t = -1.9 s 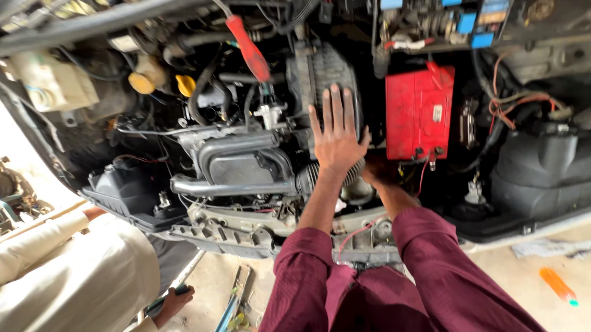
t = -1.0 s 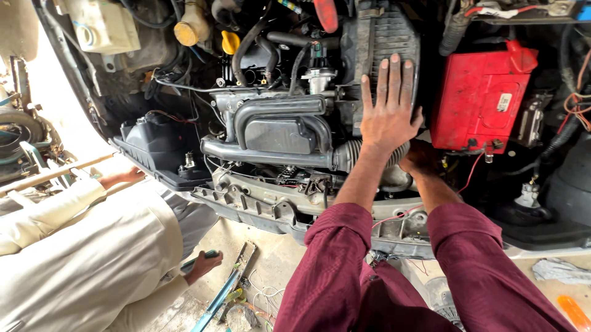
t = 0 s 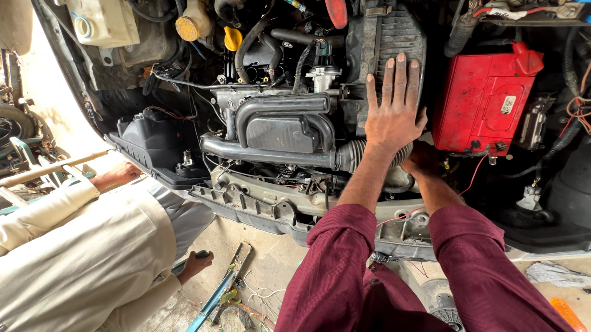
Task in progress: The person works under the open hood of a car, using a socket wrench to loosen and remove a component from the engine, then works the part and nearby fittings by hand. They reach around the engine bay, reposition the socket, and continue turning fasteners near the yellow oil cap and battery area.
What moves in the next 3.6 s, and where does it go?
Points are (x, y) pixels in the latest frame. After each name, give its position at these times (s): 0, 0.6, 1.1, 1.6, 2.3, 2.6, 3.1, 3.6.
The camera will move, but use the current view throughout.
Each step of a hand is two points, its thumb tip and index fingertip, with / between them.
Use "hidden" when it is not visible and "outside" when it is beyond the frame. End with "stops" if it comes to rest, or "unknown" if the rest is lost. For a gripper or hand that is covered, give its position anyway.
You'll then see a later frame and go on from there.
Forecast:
left hand: (423, 109)/(413, 64) (421, 108)/(411, 59) (420, 108)/(412, 59) (421, 106)/(412, 58) (429, 111)/(418, 68) (396, 201)/(392, 193) (295, 291)/(288, 293) (252, 271)/(255, 262)
right hand: (390, 147)/(401, 140) (397, 145)/(402, 146) (392, 146)/(401, 149) (401, 144)/(405, 145) (381, 184)/(397, 173) (381, 216)/(388, 196) (367, 232)/(383, 195) (355, 220)/(391, 183)

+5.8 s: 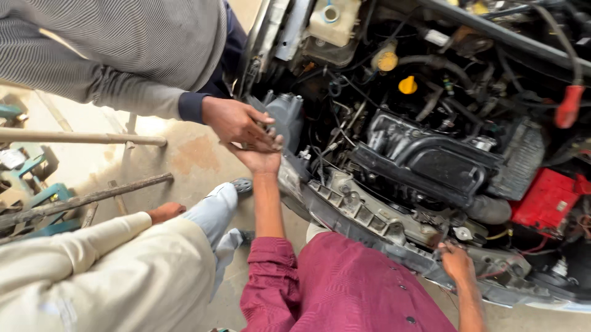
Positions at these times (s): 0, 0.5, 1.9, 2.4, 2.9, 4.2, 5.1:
long metal socket wrench extension: (270, 135) (319, 223) (414, 226) (440, 255) (470, 235) (440, 113) (430, 113)
left hand: (206, 147)/(237, 135) (317, 202)/(311, 217) (372, 243)/(352, 237) (389, 270)/(357, 254) (407, 238)/(395, 224) (387, 120)/(386, 109) (391, 115)/(389, 106)
right hand: (438, 237)/(443, 233) (434, 240)/(446, 230) (523, 234)/(466, 227) (551, 283)/(486, 273) (576, 259)/(510, 252) (443, 123)/(457, 115) (431, 119)/(438, 113)

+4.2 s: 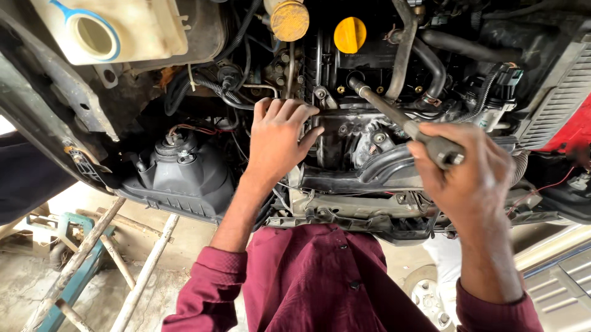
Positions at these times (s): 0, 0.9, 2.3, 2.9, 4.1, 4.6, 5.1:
long metal socket wrench extension: (403, 121) (390, 86) (373, 96) (371, 110) (397, 90) stops
left hand: (322, 130)/(315, 109) (325, 124)/(317, 104) (379, 107)/(386, 82) (394, 118)/(383, 97) (429, 88)/(386, 117) (404, 85)/(382, 101) (412, 69)/(399, 74)
right hand: (408, 144)/(432, 127) (393, 99)/(404, 81) (379, 118)/(403, 101) (408, 100)/(430, 109) (425, 99)/(435, 111) stops

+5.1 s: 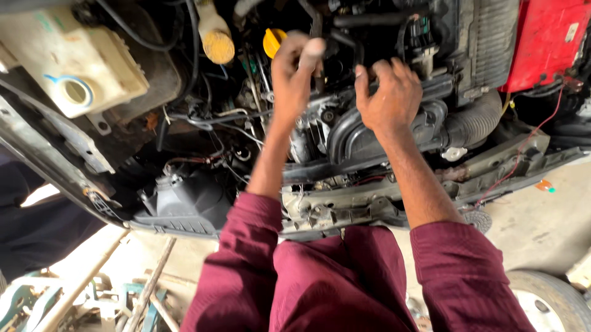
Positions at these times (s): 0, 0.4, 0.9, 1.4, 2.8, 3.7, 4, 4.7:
long metal socket wrench extension: (318, 66) (303, 78) (305, 65) (315, 75) (319, 70) stops
left hand: (317, 43)/(316, 53) (324, 80)/(308, 60) (304, 74)/(303, 56) (321, 74)/(310, 59) (321, 69)/(309, 54) stops
right hand: (359, 69)/(373, 80) (359, 68)/(374, 80) (370, 73)/(374, 68) (322, 94)/(311, 66) (318, 74)/(356, 61) (314, 85)/(339, 49) (319, 83)/(333, 50) (321, 76)/(357, 64)

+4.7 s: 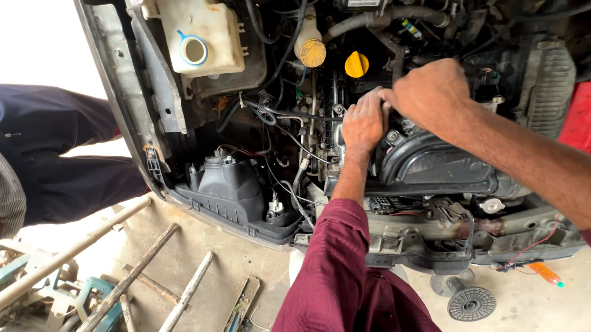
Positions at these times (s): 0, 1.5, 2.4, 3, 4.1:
right hand: (387, 103)/(423, 100) (380, 105)/(400, 74) (389, 109)/(405, 92) (393, 106)/(408, 83) (385, 115)/(403, 86)

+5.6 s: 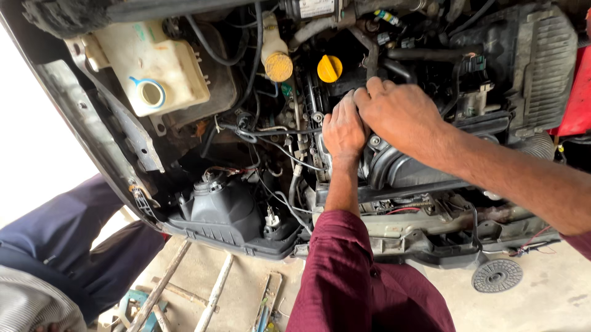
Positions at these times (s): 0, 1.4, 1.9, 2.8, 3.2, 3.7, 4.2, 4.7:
long metal socket wrench extension: (359, 103) (361, 104) (360, 108) (364, 113) (393, 112) (405, 98) (378, 105) (366, 110)
left hand: (361, 106)/(350, 90) (363, 107)/(351, 93) (359, 108)/(350, 93) (363, 113)/(350, 98) (374, 114)/(342, 104) (377, 117)/(342, 110) (371, 111)/(350, 95) (363, 110)/(351, 98)
right hand: (373, 108)/(373, 93) (361, 112)/(387, 97) (366, 117)/(364, 91) (367, 116)/(362, 103) (393, 129)/(401, 111) (423, 115)/(434, 100) (363, 108)/(377, 92) (362, 115)/(364, 97)

